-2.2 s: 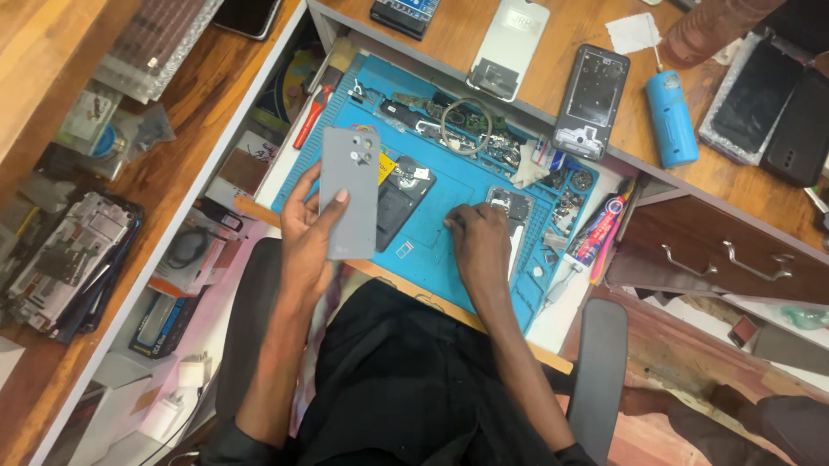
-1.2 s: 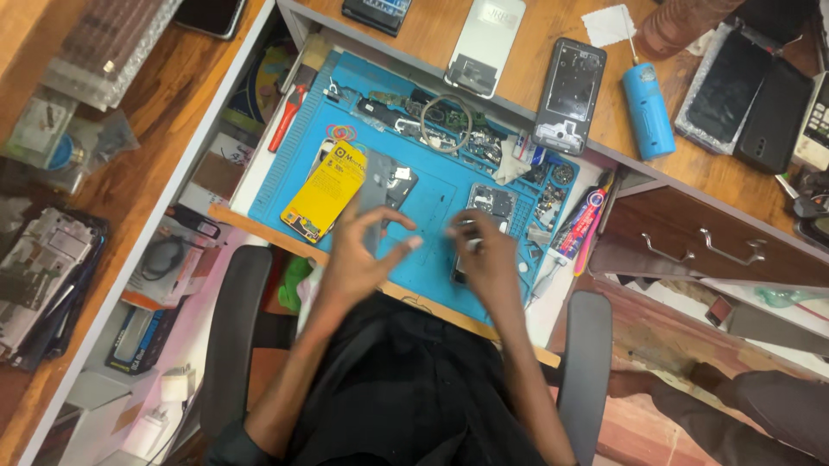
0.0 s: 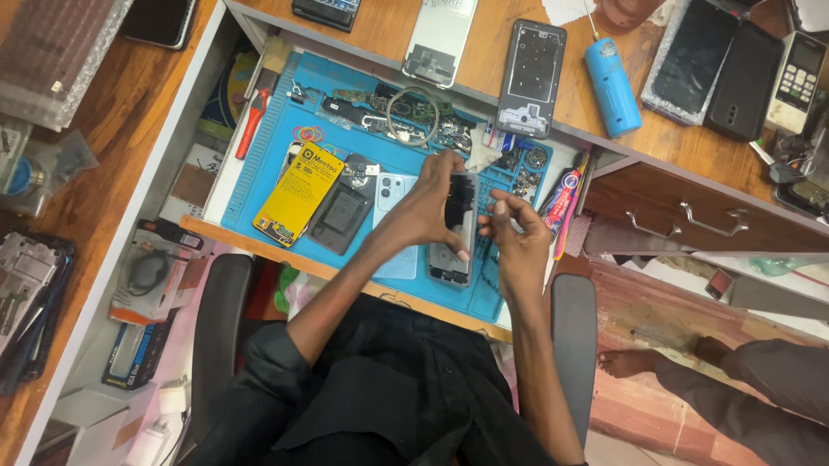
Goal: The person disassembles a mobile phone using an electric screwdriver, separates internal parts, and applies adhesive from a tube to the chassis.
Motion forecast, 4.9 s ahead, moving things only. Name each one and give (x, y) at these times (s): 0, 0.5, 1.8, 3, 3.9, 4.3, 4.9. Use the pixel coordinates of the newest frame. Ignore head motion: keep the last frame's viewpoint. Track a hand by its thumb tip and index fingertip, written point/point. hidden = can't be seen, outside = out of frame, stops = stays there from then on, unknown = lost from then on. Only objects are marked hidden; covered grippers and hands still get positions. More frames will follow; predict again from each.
light blue phone back cover with grey inside: (395, 227) (395, 227) (395, 227) (403, 239) (403, 239) (381, 241) (351, 236)
opened phone chassis with white battery: (452, 230) (431, 234) (443, 239) (460, 228) stops
black and red adhesive tube: (560, 202) (560, 202) (560, 202) (565, 190) (464, 243) (450, 255) (524, 226)
small SIM tray: (478, 218) (457, 216) (462, 219) hidden hidden hidden hidden
small black nozzle cap: hidden hidden hidden hidden (437, 190) (413, 216) (476, 184)
left hand: (468, 261)/(460, 167) (455, 257)/(440, 186) (469, 261)/(457, 195) (423, 232)/(405, 174) (435, 206)/(426, 180) (416, 226)/(412, 214) (391, 198)/(378, 197)
right hand: (495, 205)/(491, 193) (467, 207)/(463, 201) (466, 223)/(466, 214) (545, 189)/(579, 182) (465, 278)/(466, 235) (457, 283)/(448, 256) (546, 239)/(536, 225)

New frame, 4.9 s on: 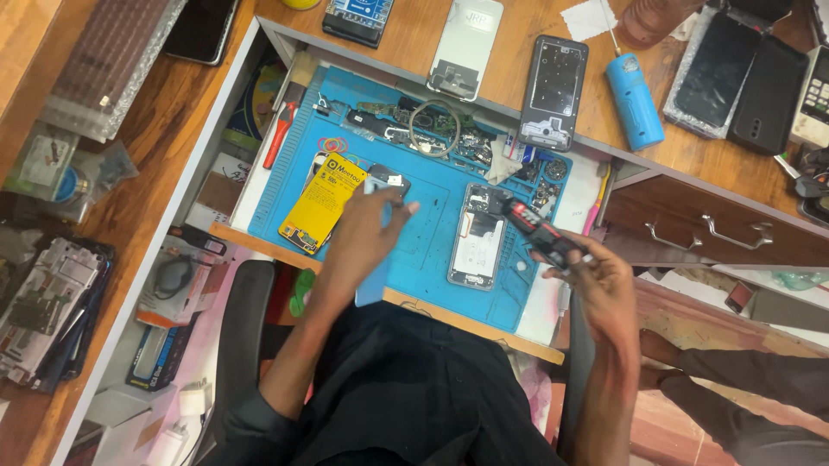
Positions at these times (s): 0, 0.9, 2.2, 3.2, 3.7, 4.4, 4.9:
light blue phone back cover with grey inside: (376, 243) (436, 248) (413, 202) (657, 193) (506, 229) (444, 245) (449, 251)
black and red adhesive tube: (544, 237) (495, 230) (527, 236) (709, 256) (644, 235) (540, 247) (530, 249)
small black nozzle cap: (496, 195) (442, 221) hidden (427, 234) hidden hidden hidden
left hand: (415, 208)/(402, 207) (486, 258)/(490, 201) (451, 214)/(449, 197) (659, 254)/(693, 197) (538, 185)/(531, 126) (401, 175)/(440, 155) (374, 174)/(480, 135)
right hand: (566, 250)/(556, 236) (552, 220)/(511, 202) (568, 235)/(544, 215) (755, 288)/(723, 257) (690, 247)/(635, 199) (565, 258)/(533, 201) (590, 267)/(515, 191)

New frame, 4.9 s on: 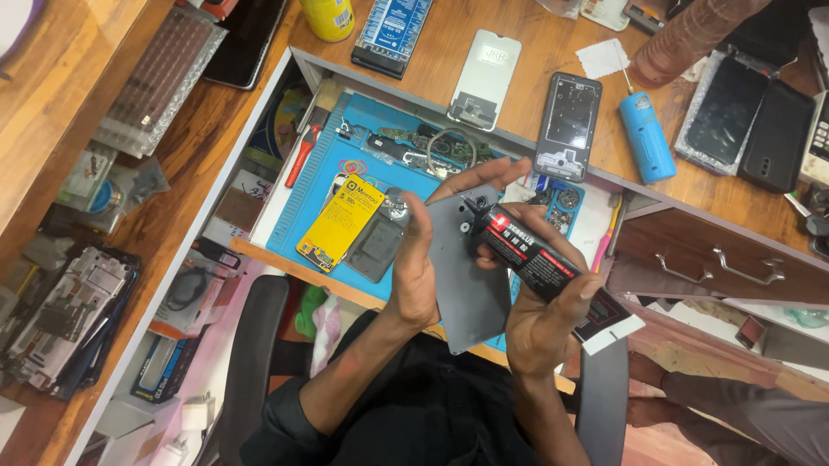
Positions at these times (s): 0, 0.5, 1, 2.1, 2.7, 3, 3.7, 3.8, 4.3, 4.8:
light blue phone back cover with grey inside: (468, 269) (463, 268) (463, 266) (463, 264) (465, 263) (466, 263) (473, 259) (470, 254) (460, 248) (459, 248)
black and red adhesive tube: (547, 269) (521, 272) (505, 278) (532, 259) (542, 255) (543, 256) (549, 265) (546, 264) (536, 270) (530, 257)
left hand: (401, 195)/(498, 162) (367, 204)/(495, 170) (373, 209)/(498, 165) (373, 211)/(482, 152) (379, 214)/(485, 153) (380, 219)/(486, 153) (390, 223)/(494, 150) (392, 223)/(495, 150) (376, 220)/(481, 142) (376, 222)/(477, 143)
right hand: (602, 289)/(530, 215) (553, 289)/(517, 223) (546, 285)/(511, 229) (572, 262)/(538, 214) (580, 260)/(549, 210) (580, 262)/(549, 215) (586, 270)/(557, 225) (586, 269)/(558, 223) (569, 276)/(546, 227) (561, 269)/(544, 218)

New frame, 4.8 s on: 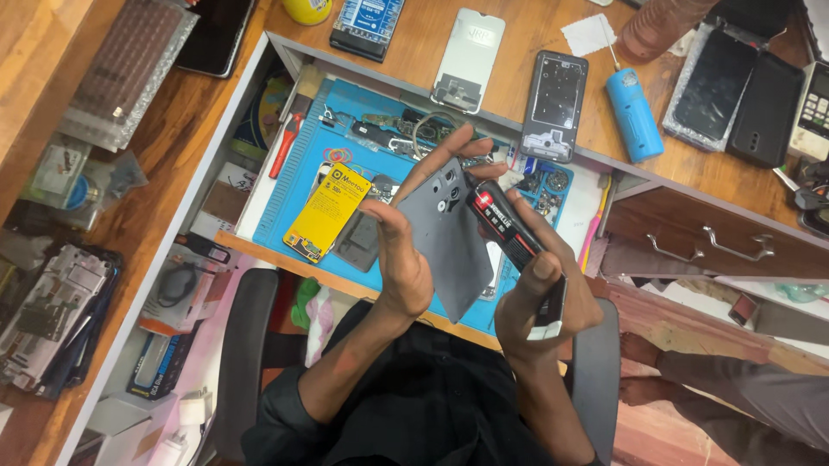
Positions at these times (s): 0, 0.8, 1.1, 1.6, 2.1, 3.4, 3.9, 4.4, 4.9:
light blue phone back cover with grey inside: (446, 241) (424, 237) (423, 234) (429, 238) (490, 276) (420, 397) (452, 308) (430, 270) (430, 271)
black and red adhesive tube: (518, 247) (492, 254) (490, 260) (574, 282) (610, 237) (519, 383) (587, 227) (501, 291) (478, 297)
left hand: (357, 216)/(463, 131) (330, 216)/(433, 133) (322, 218)/(424, 133) (325, 245)/(363, 153) (433, 197)/(509, 175) (427, 241)/(456, 241) (461, 247)/(508, 237) (430, 204)/(484, 189) (413, 191)/(484, 188)
right hand: (549, 259)/(532, 207) (520, 262)/(508, 216) (517, 270)/(508, 224) (617, 293)/(567, 223) (681, 255)/(610, 199) (548, 317)/(527, 359) (648, 231)/(584, 206) (513, 299)/(491, 257) (485, 299)/(482, 258)

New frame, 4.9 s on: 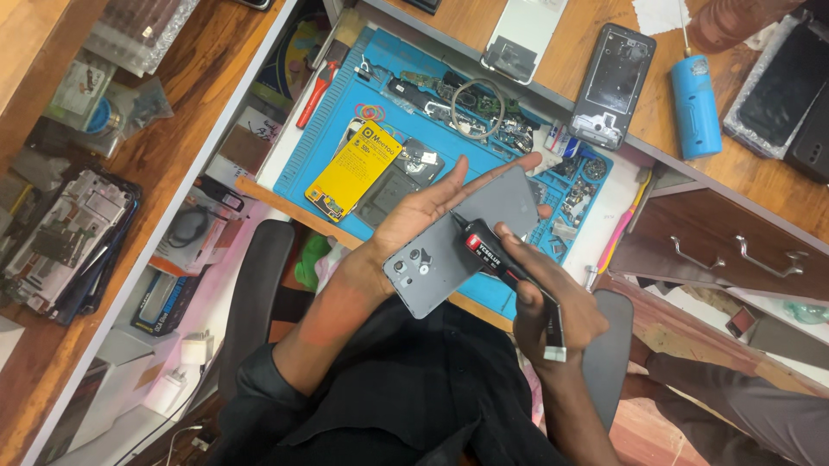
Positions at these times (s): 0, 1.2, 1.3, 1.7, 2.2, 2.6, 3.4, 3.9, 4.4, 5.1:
light blue phone back cover with grey inside: (461, 242) (457, 239) (456, 241) (456, 240) (455, 241) (450, 244) (476, 234) stops
black and red adhesive tube: (514, 276) (534, 257) (537, 253) (545, 244) (545, 246) (552, 238) (594, 243) (538, 240) (535, 244) (531, 241)
left hand: (456, 153)/(532, 160) (454, 152)/(527, 153) (454, 152)/(528, 153) (453, 152)/(526, 150) (452, 152)/(525, 150) (450, 155)/(523, 155) (417, 166)/(478, 123) (424, 178)/(494, 131) (423, 180)/(493, 135) (424, 184)/(493, 141)
right hand: (526, 279)/(521, 235) (547, 254)/(540, 218) (547, 252)/(538, 218) (556, 242)/(547, 208) (561, 235)/(554, 203) (568, 227)/(559, 195) (632, 249)/(589, 205) (559, 239)/(534, 198) (555, 250)/(533, 204) (550, 240)/(534, 200)

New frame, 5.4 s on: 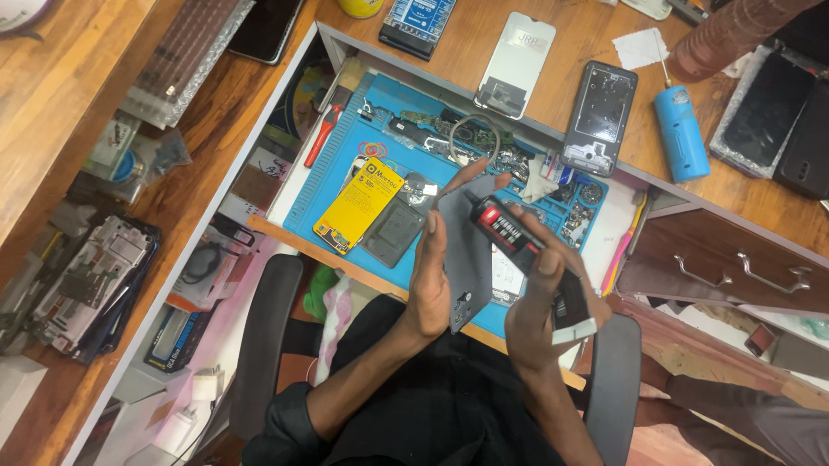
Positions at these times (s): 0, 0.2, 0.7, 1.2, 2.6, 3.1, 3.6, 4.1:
light blue phone back cover with grey inside: (466, 254) (466, 254) (464, 252) (461, 252) (478, 263) (467, 229) stops
black and red adhesive tube: (530, 256) (532, 258) (544, 250) (541, 247) (590, 208) (486, 288) (487, 279) (509, 264)
left hand: (422, 213)/(480, 164) (423, 216)/(479, 165) (421, 218)/(473, 162) (420, 222)/(474, 172) (456, 206)/(523, 189) (449, 189)/(504, 155) (449, 188)/(501, 150) (448, 178)/(498, 146)
right hand: (547, 253)/(532, 218) (549, 254)/(529, 223) (566, 241)/(542, 217) (567, 234)/(548, 209) (630, 212)/(585, 180) (498, 282)/(477, 254) (495, 276)/(481, 248) (521, 256)/(503, 233)

